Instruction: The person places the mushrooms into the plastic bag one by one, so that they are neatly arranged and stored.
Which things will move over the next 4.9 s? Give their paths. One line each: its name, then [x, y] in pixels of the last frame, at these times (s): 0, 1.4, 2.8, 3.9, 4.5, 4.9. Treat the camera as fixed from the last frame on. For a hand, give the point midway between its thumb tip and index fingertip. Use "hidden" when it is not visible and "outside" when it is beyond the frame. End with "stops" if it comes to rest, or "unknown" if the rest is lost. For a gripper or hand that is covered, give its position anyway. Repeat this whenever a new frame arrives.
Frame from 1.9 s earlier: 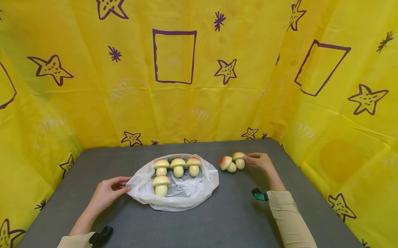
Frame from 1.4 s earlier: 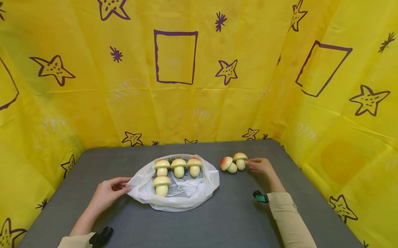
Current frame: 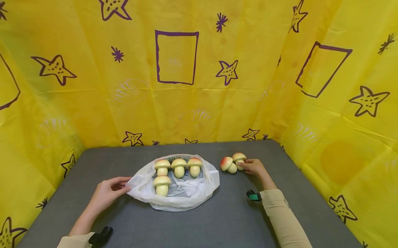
cream toy mushroom with orange-tinted cap: [239, 161] [244, 162] [240, 159] [229, 158] [222, 161] [217, 163]
right hand: [240, 164] [244, 166] [240, 163] [230, 164] [223, 166] [218, 168]

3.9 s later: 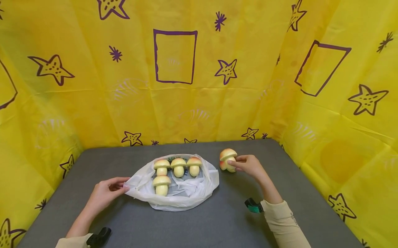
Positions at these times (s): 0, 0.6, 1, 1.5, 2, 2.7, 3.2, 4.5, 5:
cream toy mushroom with orange-tinted cap: [229, 158] [222, 161] [217, 162] [209, 165] [199, 167] [190, 171] [185, 175] [180, 183] [178, 183]
right hand: [229, 163] [222, 166] [217, 167] [209, 170] [198, 172] [188, 177] [183, 182] [179, 192] [178, 190]

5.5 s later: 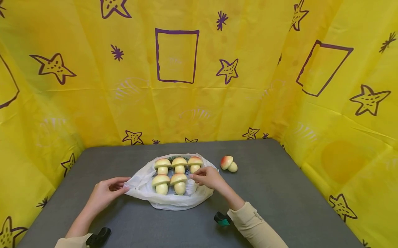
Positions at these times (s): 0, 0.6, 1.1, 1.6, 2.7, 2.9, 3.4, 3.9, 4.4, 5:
right hand: [189, 178] [211, 163] [222, 158] [233, 158] [230, 165] [230, 165] [229, 171] [230, 170] [228, 173] [230, 174]

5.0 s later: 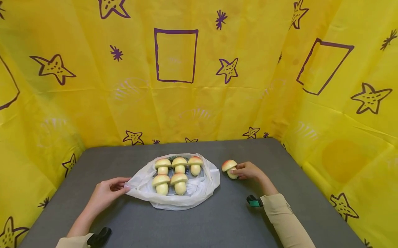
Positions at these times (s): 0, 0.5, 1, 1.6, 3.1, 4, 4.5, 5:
cream toy mushroom with red-tinted cap: [231, 169] [231, 169] [227, 168] [220, 168] [205, 171] [200, 172] [196, 172] [193, 173]
right hand: [230, 174] [231, 175] [228, 174] [220, 175] [205, 178] [200, 179] [196, 179] [194, 180]

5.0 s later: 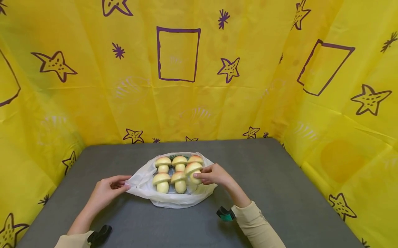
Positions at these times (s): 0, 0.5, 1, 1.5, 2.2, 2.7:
cream toy mushroom with red-tinted cap: [194, 172] [199, 173] [198, 177] [197, 179] [197, 182] hidden
right hand: [194, 179] [199, 179] [198, 183] [197, 187] [199, 188] unknown

